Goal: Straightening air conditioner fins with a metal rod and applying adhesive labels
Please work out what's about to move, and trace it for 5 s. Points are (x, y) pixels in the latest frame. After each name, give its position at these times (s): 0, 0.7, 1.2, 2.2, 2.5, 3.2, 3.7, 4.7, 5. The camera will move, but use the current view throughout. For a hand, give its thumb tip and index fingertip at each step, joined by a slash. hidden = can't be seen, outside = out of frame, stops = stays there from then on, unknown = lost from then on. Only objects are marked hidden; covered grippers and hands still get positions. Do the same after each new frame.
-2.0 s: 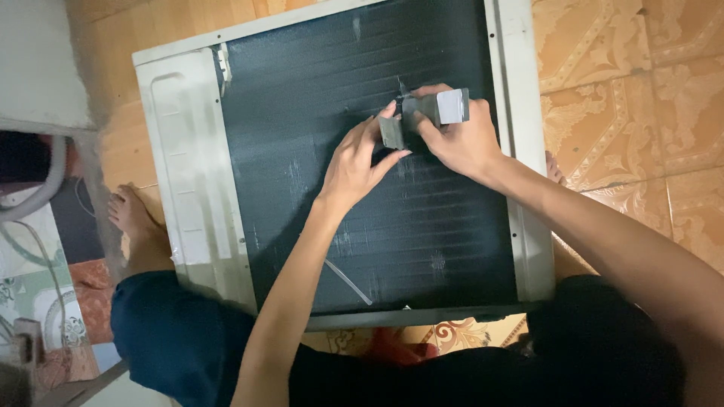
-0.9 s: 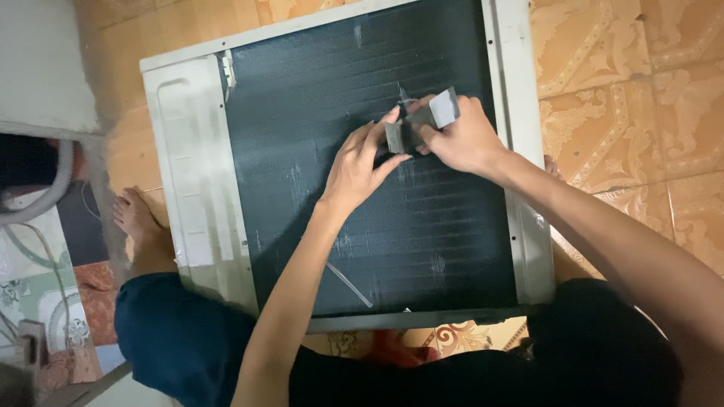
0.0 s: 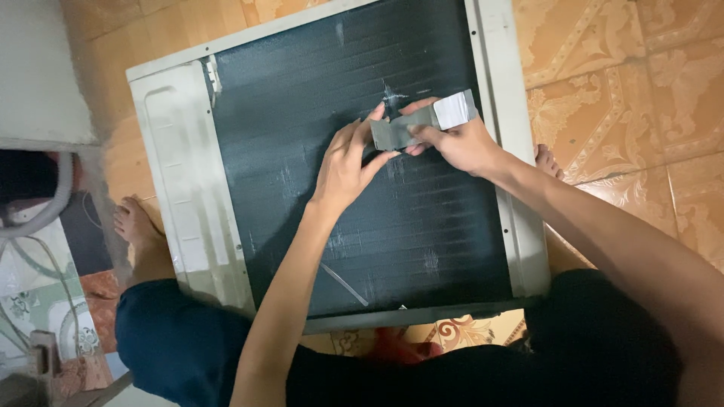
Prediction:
metal plate with white label: (436, 115) (449, 117) (437, 121) (415, 128) (418, 129) (452, 120) (436, 139) (449, 120) (486, 140)
plain grey metal plate: (387, 135) (393, 150) (391, 150) (392, 151) (393, 150) (390, 153) (396, 159) (370, 157) (344, 158)
left hand: (396, 151)/(378, 106) (403, 166)/(392, 123) (398, 164)/(390, 124) (395, 166)/(389, 127) (397, 165)/(387, 138) (400, 167)/(388, 139) (398, 170)/(392, 140) (401, 169)/(388, 134) (384, 153)/(359, 126)
right hand: (415, 127)/(404, 109) (429, 125)/(420, 106) (426, 134)/(416, 112) (403, 143)/(407, 147) (408, 147)/(399, 139) (440, 134)/(422, 112) (428, 154)/(417, 131) (425, 133)/(419, 118) (450, 156)/(454, 130)

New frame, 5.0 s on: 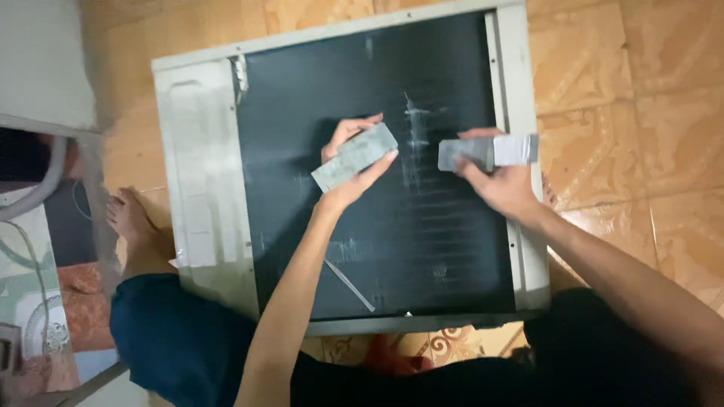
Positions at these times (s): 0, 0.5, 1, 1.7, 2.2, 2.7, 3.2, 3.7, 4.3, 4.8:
metal plate with white label: (488, 151) (481, 145) (413, 225) (357, 203) stops
plain grey metal plate: (354, 157) (331, 150) (291, 168) stops
thin pointed metal rod: (348, 284) (348, 284) (348, 284) (335, 260) (356, 244) (396, 176) (454, 152) (449, 155) (433, 148) (433, 142)
left hand: (396, 155)/(374, 127) (354, 133)/(353, 118) (296, 174)/(300, 147) (320, 244)/(315, 228) (316, 231)/(317, 222) (337, 178)/(346, 165) (332, 171)/(337, 163) stops
right hand: (457, 163)/(462, 139) (452, 163)/(463, 125) (400, 222)/(383, 205) (398, 276)/(386, 245) (403, 267)/(388, 212) (406, 184)/(408, 177) (434, 137)/(438, 126) (434, 139)/(434, 121) (424, 138)/(422, 122) (427, 139)/(424, 130)

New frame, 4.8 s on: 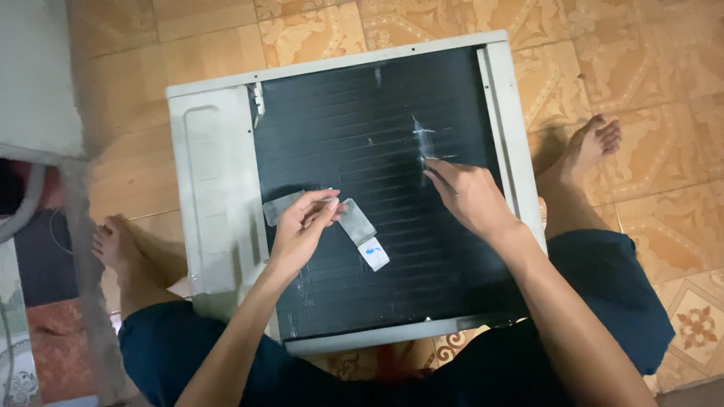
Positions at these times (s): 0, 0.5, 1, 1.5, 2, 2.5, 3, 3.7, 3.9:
thin pointed metal rod: (438, 177) (438, 176) (446, 159) (444, 166) (449, 171) (457, 195) (456, 196) (444, 204) (450, 198)
right hand: (430, 175)/(425, 167) (431, 172)/(426, 169) (428, 158)/(427, 153) (433, 164)/(427, 159) (430, 165)/(427, 161) (434, 177)/(436, 174) (434, 176)/(432, 173) (429, 182)/(428, 176) (433, 178)/(432, 171)

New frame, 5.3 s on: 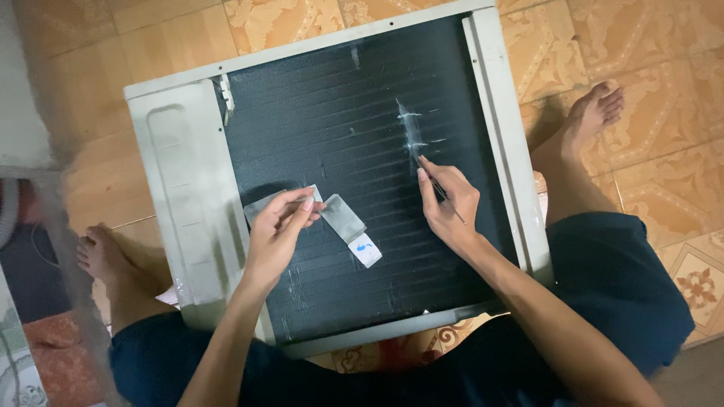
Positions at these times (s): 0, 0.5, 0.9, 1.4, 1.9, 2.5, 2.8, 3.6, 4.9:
thin pointed metal rod: (438, 189) (437, 190) (448, 189) (446, 188) (443, 190) (442, 192) (441, 194) (439, 196) (413, 200)
left hand: (309, 203)/(313, 191) (309, 203)/(313, 191) (308, 202)/(311, 191) (310, 202)/(314, 190) (307, 201)/(310, 190) (308, 199)/(311, 189) (309, 199)/(311, 189) (307, 200)/(310, 189) (384, 275)/(343, 192)
right hand: (421, 168)/(420, 157) (420, 168)/(419, 157) (424, 166)/(422, 156) (424, 166)/(419, 158) (423, 167)/(420, 159) (421, 167)/(420, 156) (421, 167)/(417, 157) (419, 167)/(417, 160) (394, 189)/(388, 172)

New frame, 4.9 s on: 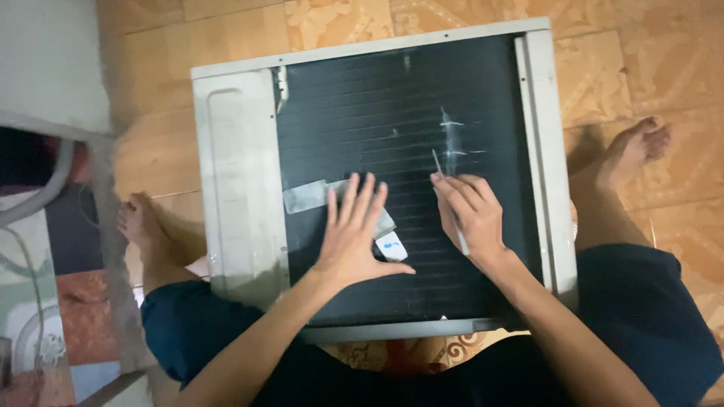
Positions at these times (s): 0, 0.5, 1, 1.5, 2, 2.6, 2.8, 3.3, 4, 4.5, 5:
metal plate with white label: (385, 230) (385, 230) (373, 221) (372, 224) (373, 235) (455, 183) (463, 177) (535, 143) (575, 141) (590, 218) (550, 126)
plain grey metal plate: (320, 193) (320, 193) (322, 193) (332, 203) (328, 222) (330, 231) (329, 231) (335, 233) (341, 239) (347, 245) (362, 208)
thin pointed metal rod: (450, 203) (412, 228) stops
left hand: (413, 271)/(386, 186) (394, 239)/(386, 190) (339, 205)/(322, 181) (339, 218)/(327, 193) (331, 244)/(327, 205) (329, 252)/(327, 224) (332, 249)/(329, 226) (338, 256)/(335, 225) (349, 264)/(344, 256) (366, 237)/(373, 217) (367, 189)/(378, 182)
right hand: (436, 190)/(433, 172) (424, 218)/(408, 207) (380, 250)/(400, 231) (383, 251)/(397, 242) (386, 245)/(393, 241) (481, 182)/(487, 156) (496, 177)/(497, 165) (587, 147)/(573, 137) (643, 141)/(614, 125) (631, 135)/(626, 136) (605, 87)/(573, 92)

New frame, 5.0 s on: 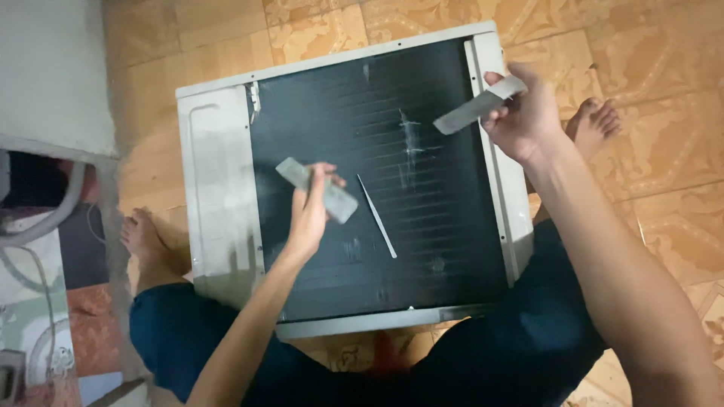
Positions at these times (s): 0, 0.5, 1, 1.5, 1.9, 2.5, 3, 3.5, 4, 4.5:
metal plate with white label: (480, 105) (511, 85) (473, 89) (478, 85) (447, 114) (432, 122) (422, 123) (421, 119) (427, 117) (451, 107)
plain grey metal plate: (317, 190) (341, 163) (375, 144) (383, 143) (384, 133) (386, 129) (386, 128) (391, 126) stops
left hand: (317, 171)/(333, 168) (321, 146)/(335, 157) (383, 137)/(392, 129) (386, 141)/(395, 138) (393, 137)/(398, 132) (390, 137)/(394, 132) (394, 136)/(394, 131) (395, 136)/(388, 133) (399, 133)/(389, 132) (399, 138)/(394, 140)
right hand: (517, 64)/(492, 73) (543, 48)/(524, 66) (482, 78)/(460, 83) (480, 76)/(465, 70) (438, 121)/(434, 105) (421, 135)/(417, 125) (411, 136)/(417, 127) (410, 132)/(411, 128) (404, 134)/(414, 125) (436, 122)/(438, 103)

